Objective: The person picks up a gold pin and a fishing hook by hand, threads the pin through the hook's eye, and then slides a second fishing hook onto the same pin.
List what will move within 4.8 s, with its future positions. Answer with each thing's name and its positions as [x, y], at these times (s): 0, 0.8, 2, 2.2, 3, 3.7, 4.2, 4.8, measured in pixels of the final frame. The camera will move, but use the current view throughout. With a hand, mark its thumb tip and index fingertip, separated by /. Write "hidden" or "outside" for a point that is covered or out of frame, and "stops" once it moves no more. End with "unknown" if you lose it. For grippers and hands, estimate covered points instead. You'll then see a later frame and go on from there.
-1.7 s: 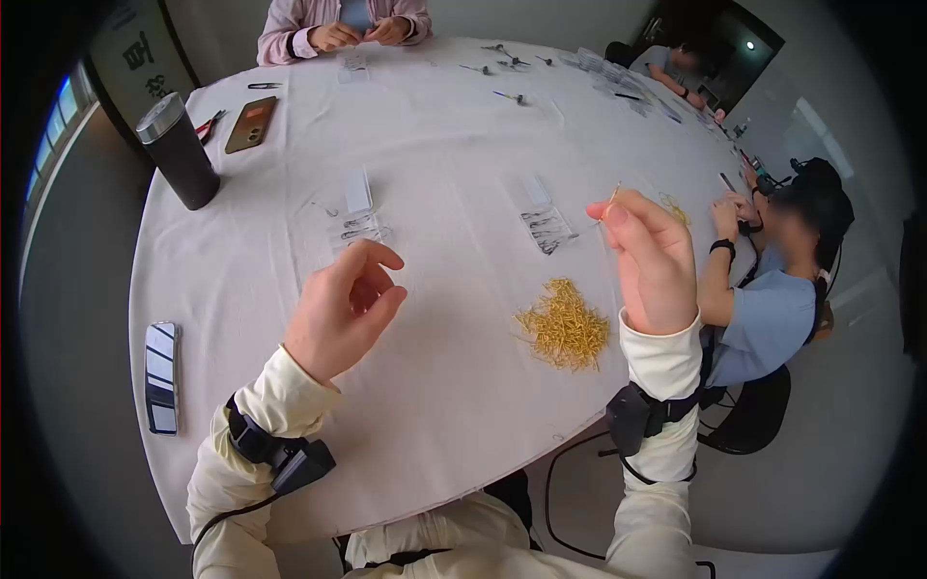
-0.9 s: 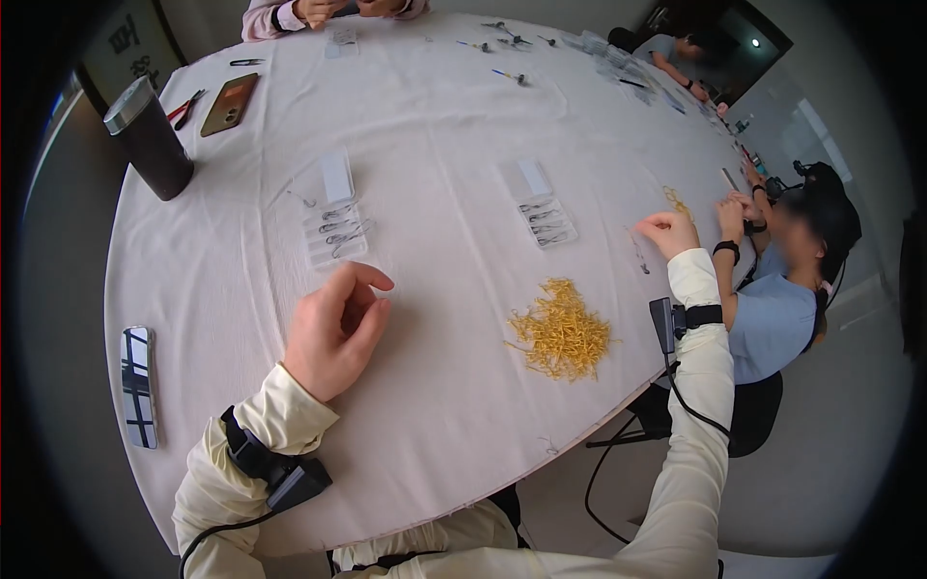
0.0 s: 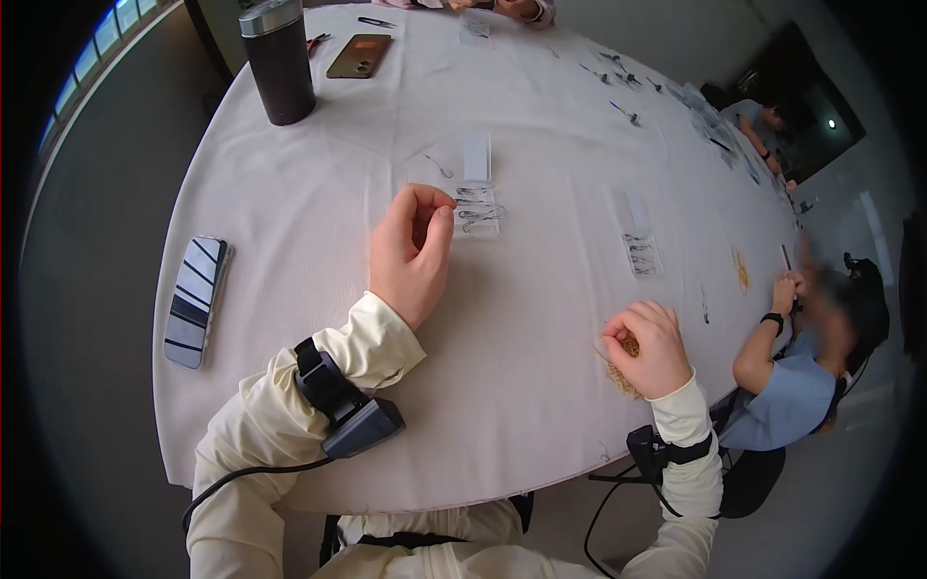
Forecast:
gold pin: hidden [608, 320] [555, 307] [554, 307] [562, 333] [416, 274] [405, 265] [430, 298]
dark fishing hook pair: [437, 165] [437, 165] [437, 165] [437, 165] [437, 165] [424, 158] [424, 262] [439, 310]
left hand: [446, 211]/[449, 209] [513, 289]/[517, 279] [538, 319]/[541, 309] [541, 323]/[545, 312] [555, 351]/[560, 328] [410, 282]/[411, 281] [405, 274]/[411, 274] [427, 311]/[435, 301]
right hand: [610, 339]/[616, 336] [619, 318]/[614, 314] [567, 308]/[564, 309] [564, 305]/[563, 307] [570, 332]/[578, 330] [430, 160]/[431, 149] [441, 261]/[440, 251] [447, 315]/[447, 309]

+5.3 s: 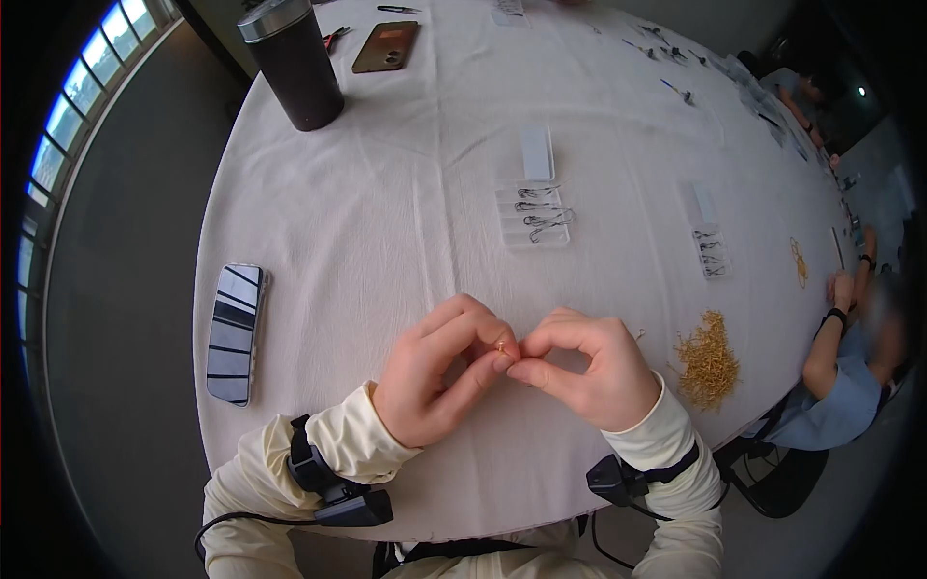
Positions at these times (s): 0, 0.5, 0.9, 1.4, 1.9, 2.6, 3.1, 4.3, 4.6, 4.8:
gold pin: [501, 346] [487, 321] [503, 329] [506, 333] [515, 347] [518, 348] [518, 336] stops
left hand: [502, 358]/[505, 353] [493, 331]/[497, 325] [498, 344]/[494, 333] [499, 347]/[498, 337] [505, 357]/[507, 350] [507, 366]/[511, 348] [507, 361]/[510, 356] [506, 355]/[502, 359] stops
right hand: [514, 370]/[516, 361] [528, 346]/[525, 338] [530, 342]/[534, 334] [529, 343]/[534, 337] [525, 346]/[524, 337] [525, 333]/[521, 334] [522, 333]/[517, 332] [524, 334]/[525, 333] [532, 328]/[531, 325] [525, 337]/[524, 331]

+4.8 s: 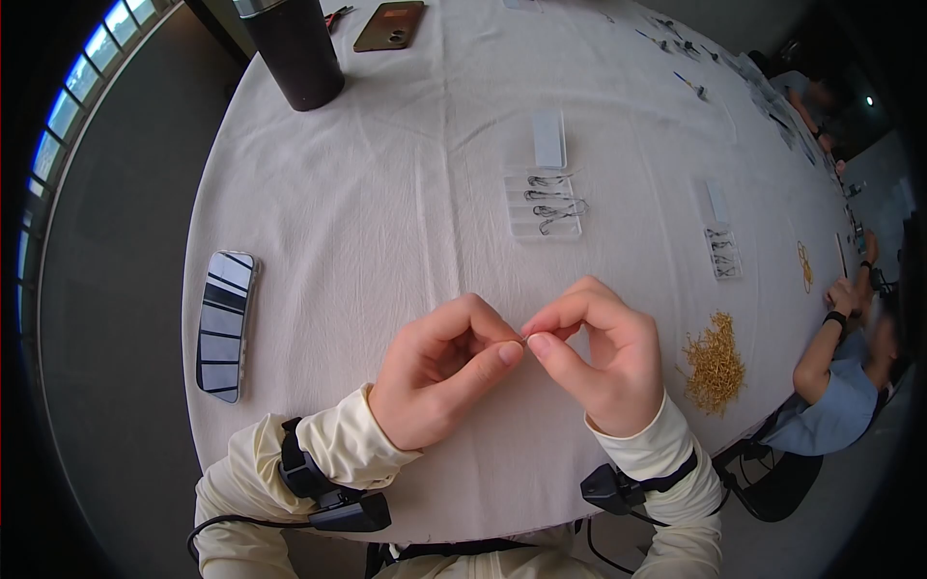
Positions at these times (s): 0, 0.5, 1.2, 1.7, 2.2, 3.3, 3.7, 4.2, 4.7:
gold pin: [523, 342] [521, 341] [524, 349] [515, 334] hidden [500, 324] [498, 326] [515, 326] [513, 325]
dark fishing hook pair: [526, 339] hidden hidden [526, 332] hidden [504, 333] [503, 337] [520, 328] [518, 329]
left hand: [512, 354]/[506, 357] [513, 360]/[509, 361] [512, 349]/[512, 345] [504, 343]/[508, 333] [514, 357]/[518, 343] [483, 312]/[491, 318] [480, 306]/[491, 311] [501, 329]/[503, 327] [500, 331]/[503, 328]
right hand: [535, 338]/[535, 331] [530, 341]/[531, 334] [538, 352]/[542, 346] [536, 338]/[542, 331] [528, 351]/[520, 352] [520, 344]/[514, 323] [502, 350]/[504, 332] [530, 328]/[525, 320] [522, 336]/[522, 328]

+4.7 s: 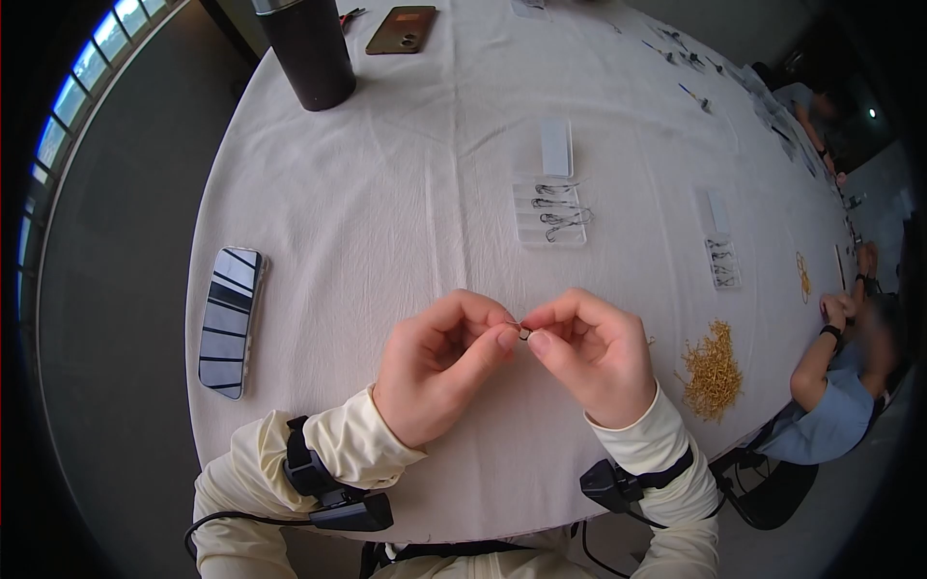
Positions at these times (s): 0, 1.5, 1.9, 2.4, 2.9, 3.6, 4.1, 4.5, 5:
gold pin: [520, 329] [533, 332] [532, 335] [568, 306] [532, 331] [528, 332] [531, 329] [533, 327] [525, 321]
dark fishing hook pair: [524, 333] [536, 329] [535, 333] [565, 307] [534, 328] [521, 334] [523, 328] [525, 326] [521, 318]
left hand: [508, 334]/[510, 331] [515, 347]/[510, 348] [515, 349]/[510, 344] [510, 341]/[516, 302] [509, 332]/[512, 326] [511, 354]/[500, 351] [509, 344]/[498, 346] [508, 346]/[500, 346] [500, 336]/[502, 335]
right hand: [528, 339]/[528, 332] [545, 328]/[543, 321] [543, 332]/[542, 326] [575, 306]/[567, 303] [544, 333]/[545, 322] [530, 342]/[536, 336] [533, 335]/[542, 328] [534, 333]/[546, 326] [531, 328]/[537, 323]

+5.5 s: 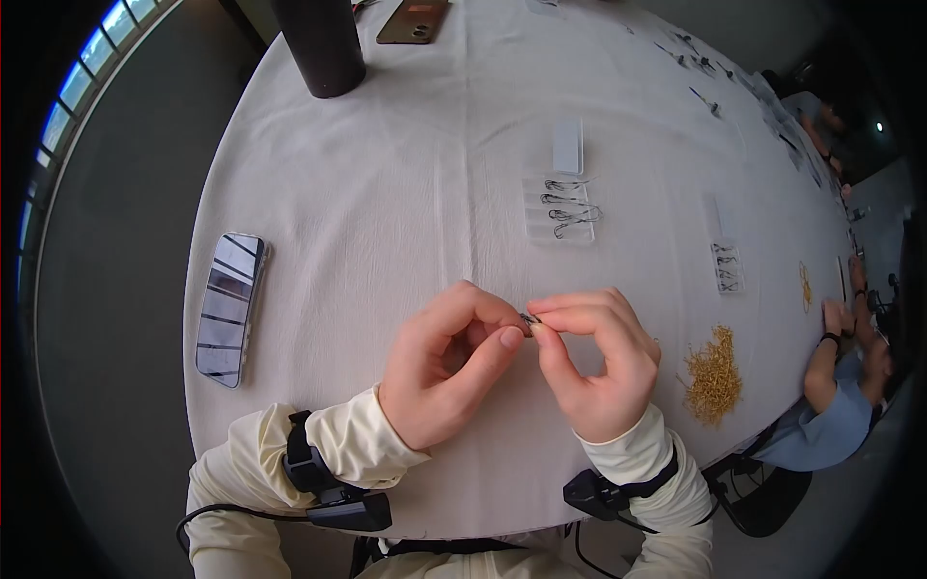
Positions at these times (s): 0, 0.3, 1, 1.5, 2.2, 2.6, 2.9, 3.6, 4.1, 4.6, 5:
gold pin: [532, 324] [527, 327] hidden hidden [524, 362] [534, 358] [530, 355] [534, 361] [540, 365] [545, 358] [558, 347]
dark fishing hook pair: [529, 320] [525, 319] [518, 310] [506, 323] [521, 367] [527, 356] [524, 356] [526, 363] [530, 369] [537, 362] [547, 347]
left hand: [511, 335]/[513, 334] [507, 331]/[508, 330] [505, 333]/[502, 331] [496, 343]/[488, 340] [504, 369]/[503, 371] [509, 356]/[499, 357] [508, 349]/[499, 353] [516, 346]/[519, 352] [527, 353]/[526, 353] stops
right hand: [543, 326]/[553, 321] [540, 329]/[544, 318] [543, 348]/[538, 320] [535, 360]/[526, 336] [531, 361]/[537, 348] [543, 356]/[549, 346] [562, 369]/[556, 355] [547, 356]/[548, 352] [547, 361]/[549, 359] [548, 357]/[554, 354] [562, 342]/[570, 341]

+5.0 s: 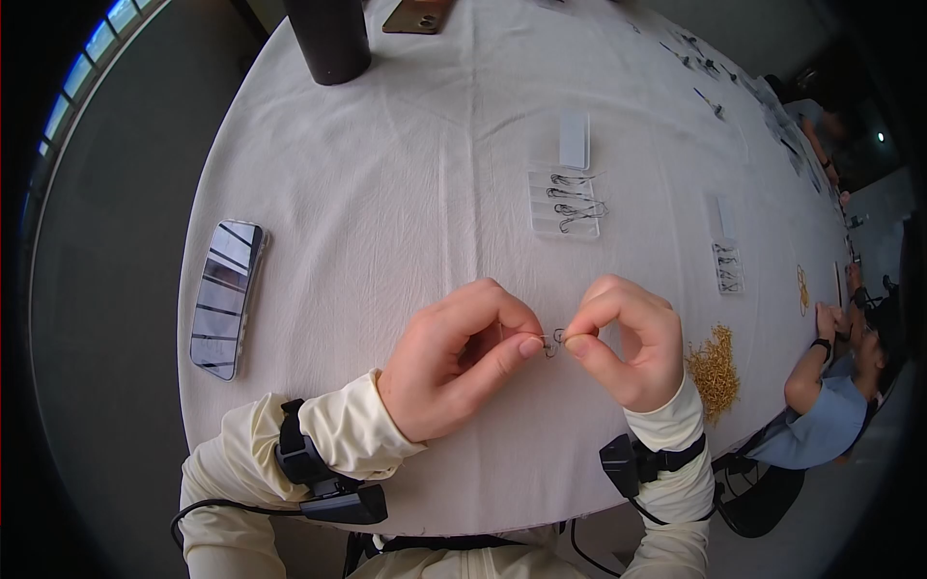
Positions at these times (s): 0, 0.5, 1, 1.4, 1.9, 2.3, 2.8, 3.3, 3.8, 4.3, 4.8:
gold pin: [565, 342] [557, 339] [549, 345] [552, 345] [552, 341] [551, 338] [554, 325] [555, 324] [558, 328] [547, 339] [543, 341]
dark fishing hook pair: [553, 342] [547, 340] [546, 344] [548, 343] [538, 342] [547, 339] [550, 325] [552, 322] [553, 325] [545, 329] [544, 335]
right hand: [568, 337]/[577, 336] [561, 342]/[564, 331] [552, 344]/[552, 341] [562, 338]/[546, 339] [550, 338]/[538, 340] [560, 331]/[544, 335] [562, 316]/[550, 320] [564, 317]/[549, 316] [557, 333]/[567, 328] [549, 340]/[559, 330] [544, 341]/[553, 333]

